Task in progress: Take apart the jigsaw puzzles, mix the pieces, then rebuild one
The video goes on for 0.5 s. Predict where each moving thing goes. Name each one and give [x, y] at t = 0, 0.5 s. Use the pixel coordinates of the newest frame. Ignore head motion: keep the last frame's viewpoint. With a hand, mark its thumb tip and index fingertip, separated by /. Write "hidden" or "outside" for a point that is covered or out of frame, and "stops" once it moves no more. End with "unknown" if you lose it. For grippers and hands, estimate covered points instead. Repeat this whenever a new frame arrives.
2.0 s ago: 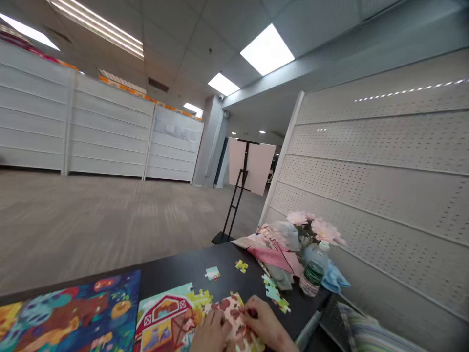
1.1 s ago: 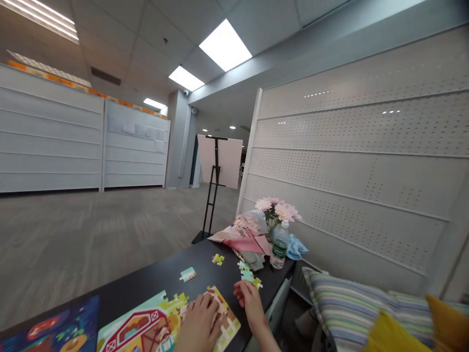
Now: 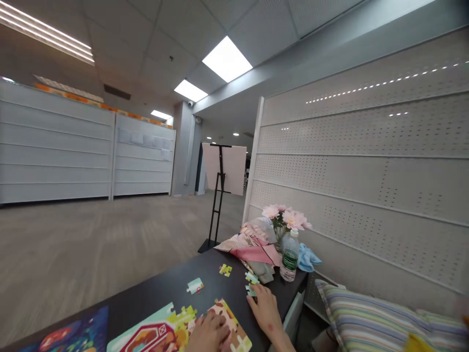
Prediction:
left hand: [227, 339]/[231, 337] outside/[195, 335]
right hand: [251, 298]/[249, 289] [249, 306]/[245, 303]

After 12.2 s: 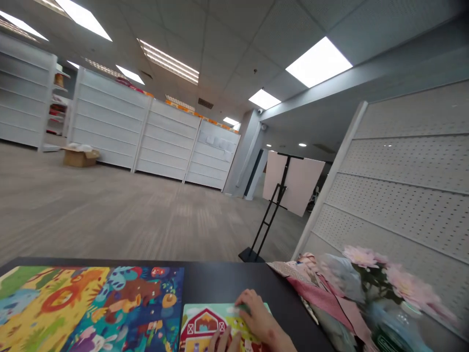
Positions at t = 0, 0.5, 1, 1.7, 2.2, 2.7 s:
farm jigsaw puzzle with red barn: [224, 330] [241, 327] [246, 338] [245, 341] [251, 341] [258, 341]
dark blue forest jigsaw puzzle: [132, 308] [132, 308] [132, 333] [151, 348] outside outside
yellow safari jigsaw puzzle: [44, 306] [44, 306] outside outside outside outside
right hand: [244, 314]/[235, 309] outside/[241, 339] outside/[234, 332] [212, 327]/[221, 299] unknown

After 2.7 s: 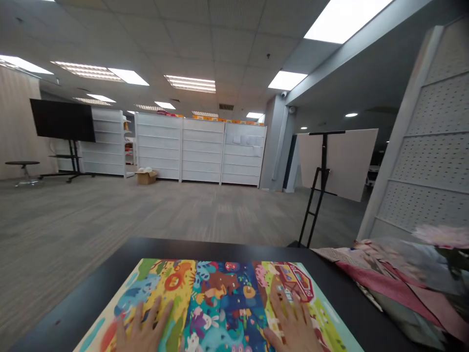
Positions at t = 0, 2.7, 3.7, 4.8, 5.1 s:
dark blue forest jigsaw puzzle: [226, 305] [226, 305] [226, 301] [227, 295] [228, 297]
left hand: [187, 343]/[175, 300] outside outside/[257, 350] outside/[244, 323] outside/[232, 327]
right hand: [265, 327]/[270, 294] outside [270, 351]/outside [268, 342]/[250, 327] [264, 349]/[248, 331]

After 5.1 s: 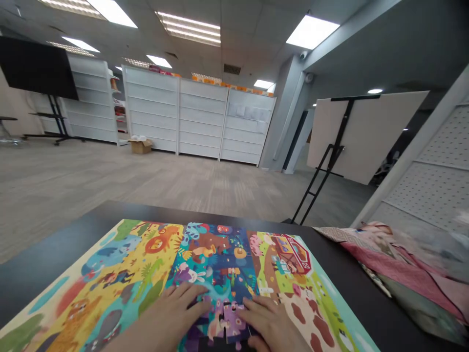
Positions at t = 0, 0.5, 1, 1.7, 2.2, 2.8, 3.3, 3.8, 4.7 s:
dark blue forest jigsaw puzzle: [215, 276] [212, 277] [209, 274] [210, 265] [210, 268] [214, 267] [213, 268] [216, 258] [216, 258]
left hand: outside/[217, 311] outside/[214, 351] [194, 342]/[210, 346] [193, 318]/[222, 286] [163, 348]/[189, 297] [169, 336]/[192, 300] [168, 332]/[194, 305] [172, 308]/[196, 302] [187, 291]/[195, 301]
right hand: [254, 334]/[236, 314] [235, 330]/[228, 307] [235, 304]/[227, 295] [225, 318]/[222, 277] [222, 319]/[213, 294] [219, 315]/[205, 296] [209, 323]/[208, 291] [211, 308]/[207, 286] [241, 294]/[222, 277]

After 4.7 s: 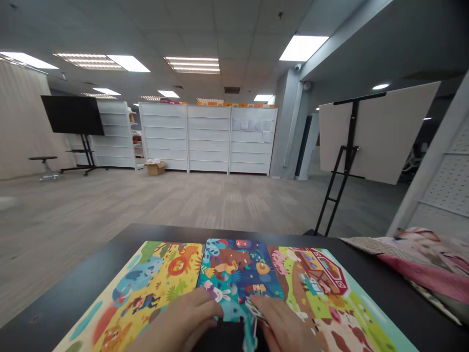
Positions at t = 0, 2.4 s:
dark blue forest jigsaw puzzle: [238, 279] [242, 299]
left hand: [213, 317]/[223, 329] outside

